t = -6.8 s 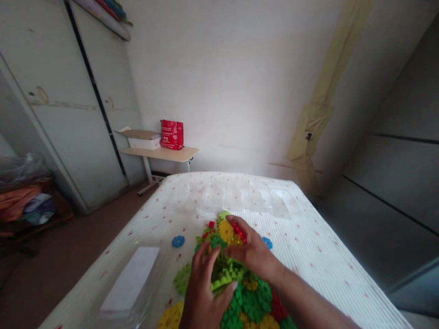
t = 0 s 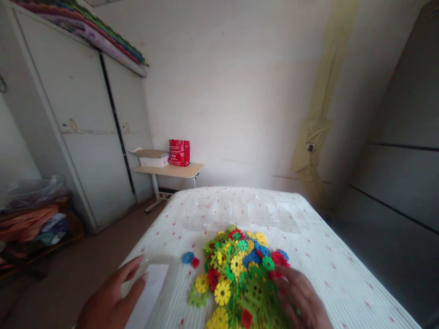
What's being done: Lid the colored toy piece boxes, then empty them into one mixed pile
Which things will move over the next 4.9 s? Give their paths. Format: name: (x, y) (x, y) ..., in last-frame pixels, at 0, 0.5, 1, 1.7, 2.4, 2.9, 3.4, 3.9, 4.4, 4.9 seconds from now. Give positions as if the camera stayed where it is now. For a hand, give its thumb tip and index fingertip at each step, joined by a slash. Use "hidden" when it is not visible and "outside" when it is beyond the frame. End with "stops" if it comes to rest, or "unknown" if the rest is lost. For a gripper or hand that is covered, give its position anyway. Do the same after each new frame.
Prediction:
pile of colorful toy pieces: (241, 279) (242, 266) (238, 266) (243, 270) (244, 274) (252, 277) (257, 277) (259, 278) (255, 285) (256, 297)
light green square toy piece: hidden hidden hidden hidden hidden (225, 254) (235, 257) stops
left hand: (143, 275)/(142, 263) (225, 232)/(223, 233) (232, 247)/(229, 237) (214, 250)/(210, 243) (215, 252)/(213, 247) (226, 257)/(227, 251) (227, 260)/(233, 259) (220, 252)/(225, 251) (221, 256)/(221, 251) (215, 251)/(224, 250)
right hand: (284, 298)/(275, 282) (256, 236)/(252, 233) (243, 250)/(241, 245) (245, 242)/(241, 238) (253, 260)/(248, 255) (286, 252)/(281, 249) (294, 247)/(287, 252) (306, 243)/(297, 246) stops

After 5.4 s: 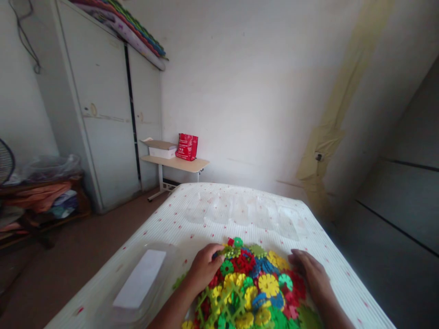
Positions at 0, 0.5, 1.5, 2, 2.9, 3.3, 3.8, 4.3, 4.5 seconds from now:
light green square toy piece: (230, 252) (230, 252) (231, 251) (233, 254) (232, 253) (231, 248) (235, 250) (234, 248) (239, 245)
left hand: (222, 257)/(226, 249) (221, 260)/(225, 252) (218, 248)/(224, 244) (229, 268)/(233, 257) (227, 267)/(229, 252) (230, 255)/(232, 242) (234, 261)/(233, 248) (229, 255)/(229, 244) (231, 256)/(233, 242)
right hand: (298, 252)/(292, 254) (289, 254)/(286, 255) (285, 257)/(284, 257) (286, 258)/(283, 257) (285, 258)/(283, 256) (285, 258)/(283, 257) (286, 257)/(283, 256) (287, 256)/(283, 254) (280, 247)/(277, 244)

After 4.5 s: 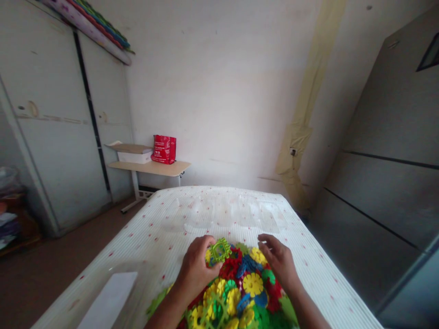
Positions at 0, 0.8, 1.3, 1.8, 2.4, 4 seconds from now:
light green square toy piece: (220, 249) (277, 221) hidden hidden hidden hidden
clear plastic box: (269, 217) (269, 217) (269, 216) (267, 215) (272, 225) hidden
clear plastic box: (175, 215) (175, 215) (175, 215) (179, 215) (184, 221) hidden
left hand: (213, 262)/(214, 247) (210, 249)/(214, 242) (195, 231)/(200, 215) (187, 225)/(194, 218) (191, 232)/(196, 231) unknown
right hand: (260, 244)/(258, 241) (281, 219)/(280, 217) (266, 216)/(263, 207) (264, 224)/(257, 221) (271, 236)/(266, 234) unknown

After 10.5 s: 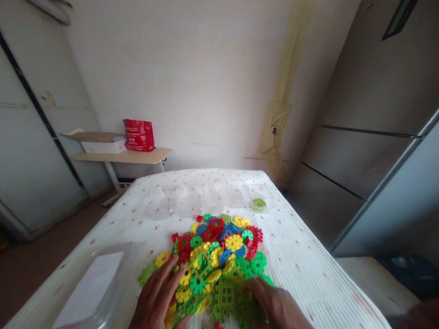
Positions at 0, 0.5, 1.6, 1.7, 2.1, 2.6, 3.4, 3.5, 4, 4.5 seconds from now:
light green square toy piece: (250, 309) (266, 195) (258, 199) stops
yellow flower-shaped toy disc: hidden hidden (202, 252) (202, 253) (201, 259) (195, 253) (196, 251) (194, 250) (195, 247) (190, 244)
left hand: (184, 306)/(183, 269) (186, 309)/(184, 269) (197, 257)/(196, 256) (199, 260)/(198, 256) (197, 264)/(200, 261) (195, 255)/(196, 254) (191, 249)/(193, 247) (190, 247)/(191, 246) (188, 246)/(189, 247) (183, 242)/(183, 243)
right hand: (264, 326)/(247, 302) (273, 190)/(275, 188) (261, 220)/(258, 220) stops

